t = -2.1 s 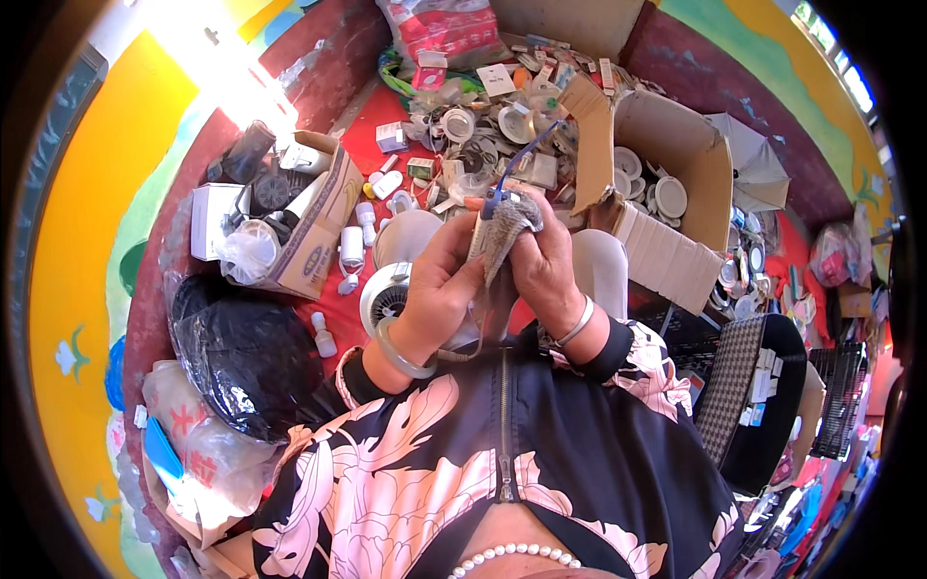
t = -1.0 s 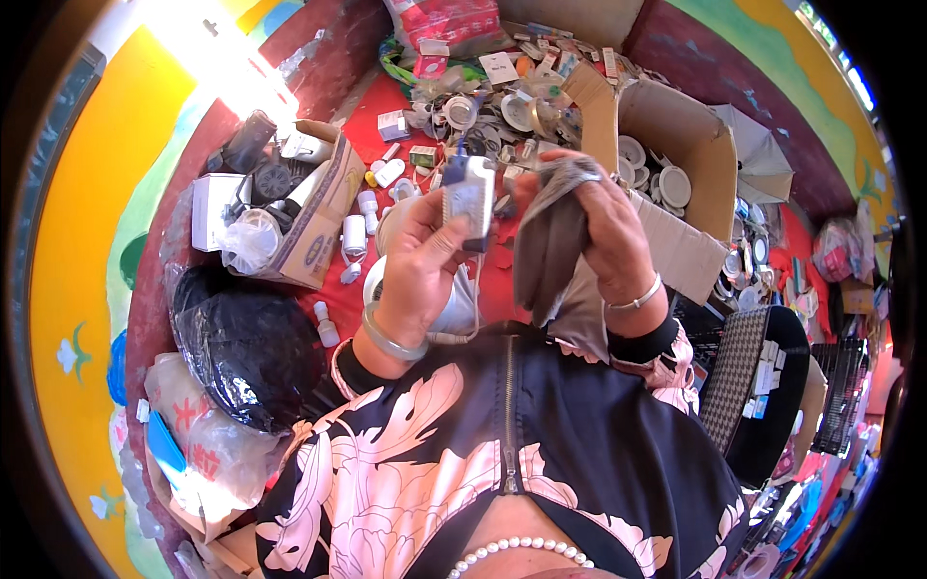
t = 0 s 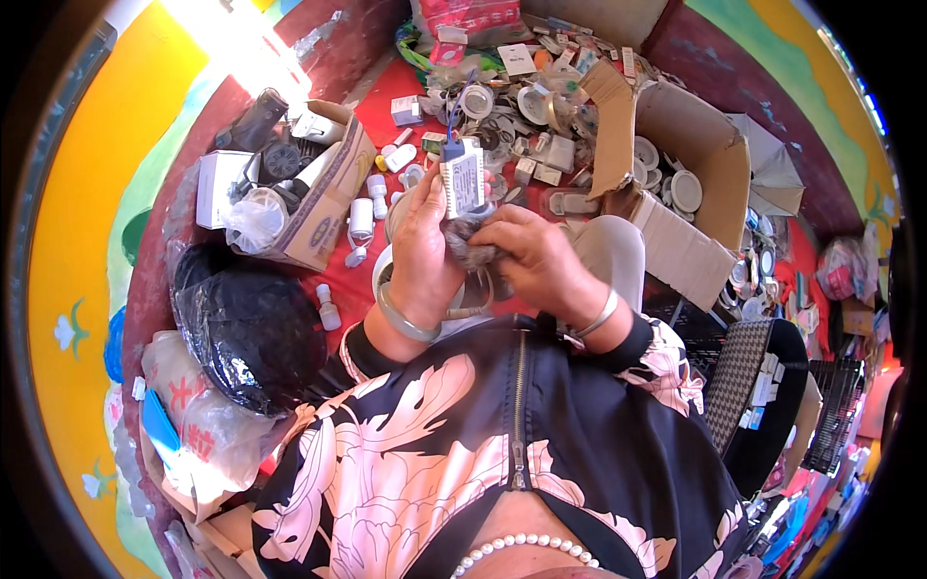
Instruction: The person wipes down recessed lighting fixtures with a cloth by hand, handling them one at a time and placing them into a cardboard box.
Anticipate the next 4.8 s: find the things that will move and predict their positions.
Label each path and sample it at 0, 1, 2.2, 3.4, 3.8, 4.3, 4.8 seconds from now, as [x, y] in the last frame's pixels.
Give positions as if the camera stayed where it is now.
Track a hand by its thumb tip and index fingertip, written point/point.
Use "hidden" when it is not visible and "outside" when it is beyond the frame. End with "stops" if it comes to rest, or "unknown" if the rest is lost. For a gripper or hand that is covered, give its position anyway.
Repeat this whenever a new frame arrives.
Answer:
grey cleaning cloth: [471, 242] [503, 230] [470, 208] [470, 254] [502, 247] [488, 264] [482, 243]
white LED driver box with blue wires: [462, 181] [462, 187] [468, 184] [451, 203] [468, 212] [454, 204] [456, 204]
left hand: [434, 180]/[457, 155] [453, 180]/[475, 176] [439, 176]/[473, 169] [423, 171]/[472, 163] [429, 181]/[482, 178] stops
right hand: [498, 257]/[478, 237] [511, 227]/[504, 204] [490, 230]/[474, 202] [485, 260]/[473, 252] [493, 208]/[491, 192] [493, 261]/[488, 249] [490, 241]/[484, 227]

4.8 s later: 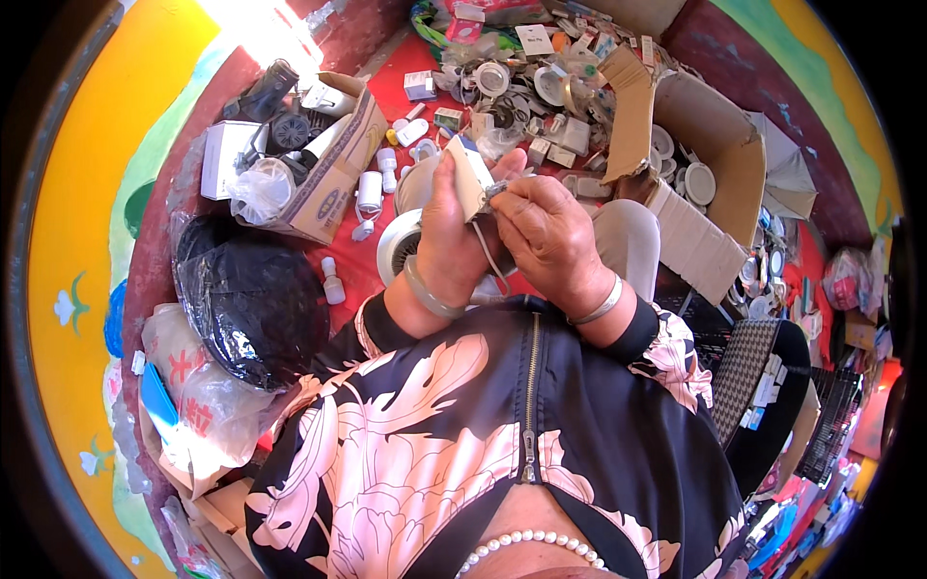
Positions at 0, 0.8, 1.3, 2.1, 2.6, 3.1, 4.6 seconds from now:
grey cleaning cloth: [497, 217] [519, 167] [500, 196] [541, 187] [550, 234] [556, 229] [554, 217]
white LED driver box with blue wires: [471, 177] [494, 171] [485, 159] [524, 158] [530, 200] [531, 200] [470, 220]
left hand: [442, 151]/[498, 154] [467, 143]/[505, 133] [471, 150]/[492, 153] [515, 169]/[524, 138] unknown
right hand: [506, 215]/[500, 200] [537, 173]/[523, 132] [535, 226]/[510, 211] [551, 193]/[547, 159] [554, 204]/[548, 174] [556, 207]/[551, 175] [575, 199]/[565, 169]

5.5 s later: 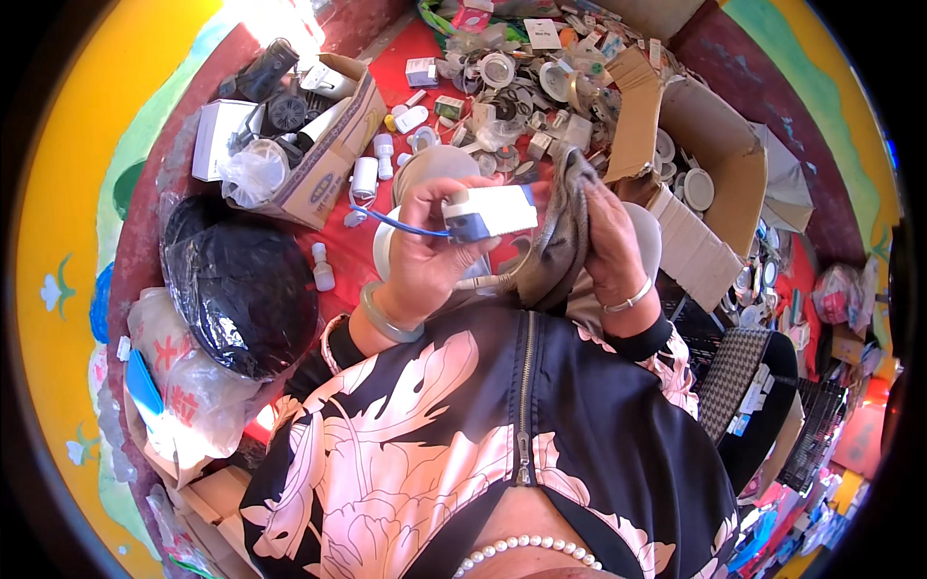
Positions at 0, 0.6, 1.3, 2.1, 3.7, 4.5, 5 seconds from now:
grey cleaning cloth: [559, 239] [555, 245] [530, 247] [652, 76] [636, 48] [632, 44] [582, 74]
white recessed light with black heat sink: [388, 246] [388, 246] [425, 253] [532, 54] [526, 60] [500, 10] [500, 34]
white LED driver box with blue wires: [490, 213] [530, 182] [491, 217] hidden hidden hidden hidden
left hand: [497, 240]/[467, 189] [395, 201]/[371, 157] [372, 251]/[390, 241] [475, 40]/[495, 45] [482, 35]/[497, 38] [425, 1]/outside [441, 11]/[472, 9]
right hand: [577, 182]/[551, 172] [569, 179]/[556, 176] [531, 209]/[522, 204] [697, 45]/[699, 19] [670, 39]/[673, 32] [691, 35]/[679, 17] [540, 77]/[546, 42]

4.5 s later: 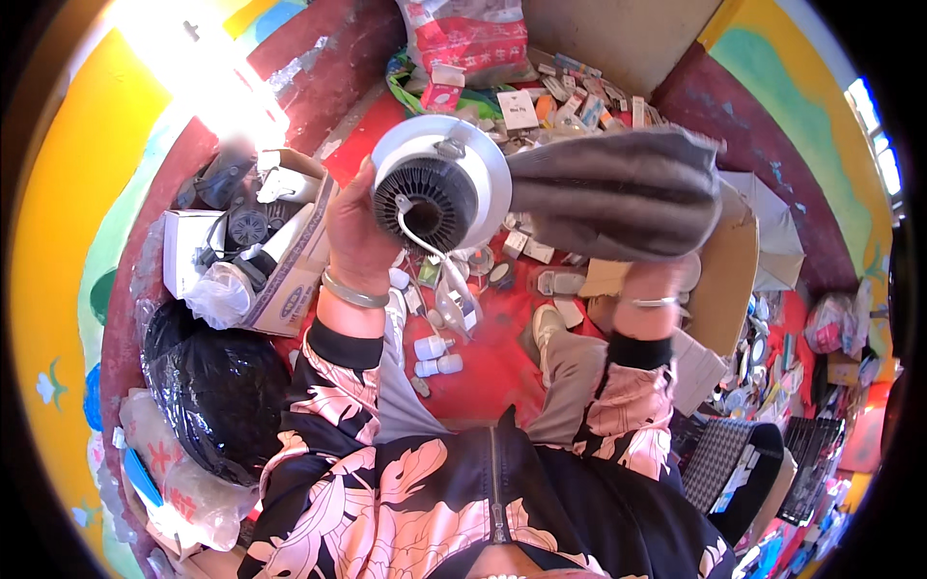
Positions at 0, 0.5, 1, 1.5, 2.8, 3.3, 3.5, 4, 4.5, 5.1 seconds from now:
grey cleaning cloth: [620, 193] [553, 226] [559, 244] [557, 232] [555, 236] [562, 253] [564, 227] [523, 257] [580, 222] [549, 248]
white recessed light with black heat sink: [437, 188] [443, 212] [475, 232] [486, 232] [477, 210] [464, 235] [459, 255] [463, 293] [506, 200] [528, 182]
left hand: [348, 159]/[417, 133] [373, 164]/[413, 152] [422, 180]/[447, 183] [442, 180]/[472, 185] [411, 169]/[451, 166] [417, 174]/[449, 186] [438, 200]/[455, 214] [475, 233]/[469, 254] [400, 166]/[417, 171] [464, 189]/[492, 175]
right hand: [701, 178]/[688, 143] [502, 235]/[510, 181] [508, 255]/[514, 203] [503, 248]/[512, 193] [506, 240]/[513, 196] [499, 282]/[497, 204] [533, 238]/[533, 208] [492, 280]/[488, 248] [521, 224]/[542, 185] [578, 196]/[558, 181]

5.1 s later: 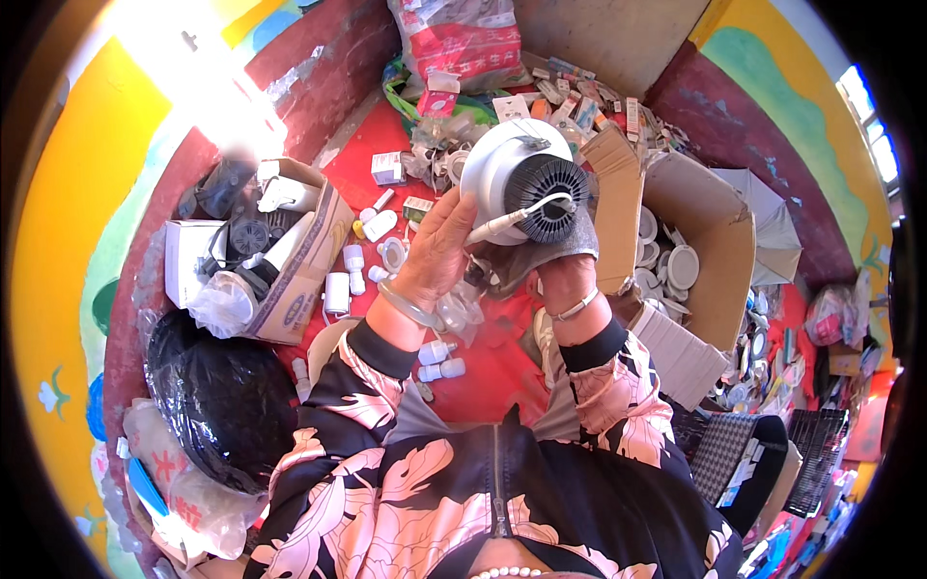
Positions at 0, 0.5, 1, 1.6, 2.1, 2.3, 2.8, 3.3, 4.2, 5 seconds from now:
grey cleaning cloth: [547, 249] [597, 236] [588, 251] [597, 227] [589, 222] [569, 233] [573, 248] [591, 214] [568, 256] [553, 261]
white recessed light with black heat sink: [526, 185] [513, 229] [509, 270] [517, 222] [475, 229] [484, 251] [484, 252] [483, 244] [472, 240] [479, 263]
left hand: [464, 192]/[491, 179] [460, 222]/[482, 219] [473, 244]/[484, 250] [473, 227]/[488, 196] [421, 210]/[446, 199] [447, 230]/[466, 230] [444, 216]/[464, 220] [426, 207]/[452, 205] [408, 206]/[434, 197] [450, 233]/[459, 239]
right hand: [575, 198]/[555, 183] [555, 247]/[561, 199] [545, 251]/[551, 224] [542, 212]/[561, 178] [538, 232]/[546, 191] [542, 246]/[534, 218] [541, 269]/[538, 241] [547, 200]/[565, 175] [504, 260]/[515, 215] [544, 242]/[528, 214]

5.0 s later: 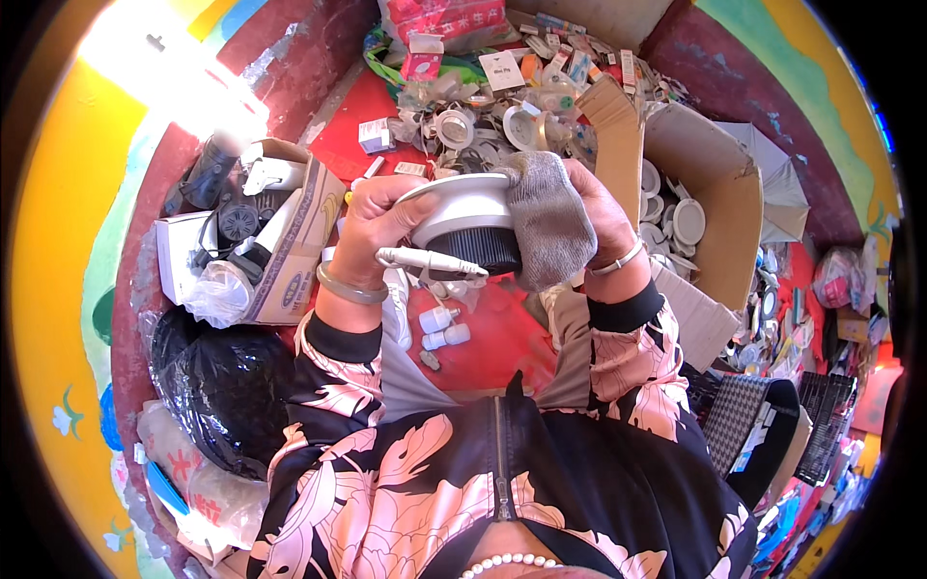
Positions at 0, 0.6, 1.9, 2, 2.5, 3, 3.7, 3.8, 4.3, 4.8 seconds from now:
grey cleaning cloth: [549, 217] [540, 202] [554, 210] [549, 214] [527, 208] [580, 171] [527, 191] [532, 188] [542, 181] [524, 205]
white recessed light with black heat sink: [466, 224] [457, 217] [483, 233] [486, 237] [491, 242] [471, 202] [435, 153] [443, 148] [493, 221] [435, 169]
left hand: [432, 194]/[443, 200] [424, 189]/[438, 191] [469, 252]/[474, 221] [478, 257]/[485, 226] [490, 252]/[493, 219] [397, 169]/[418, 174] [358, 157]/[399, 139] [373, 157]/[411, 136] [462, 167]/[479, 182] [347, 141]/[412, 127]
right hand: [537, 197]/[518, 167] [520, 205]/[514, 193] [532, 205]/[522, 185] [525, 216]/[517, 201] [504, 223]/[499, 207] [612, 140]/[587, 119] [535, 162]/[515, 122] [541, 154]/[531, 120] [511, 176]/[506, 161] [520, 177]/[501, 145]

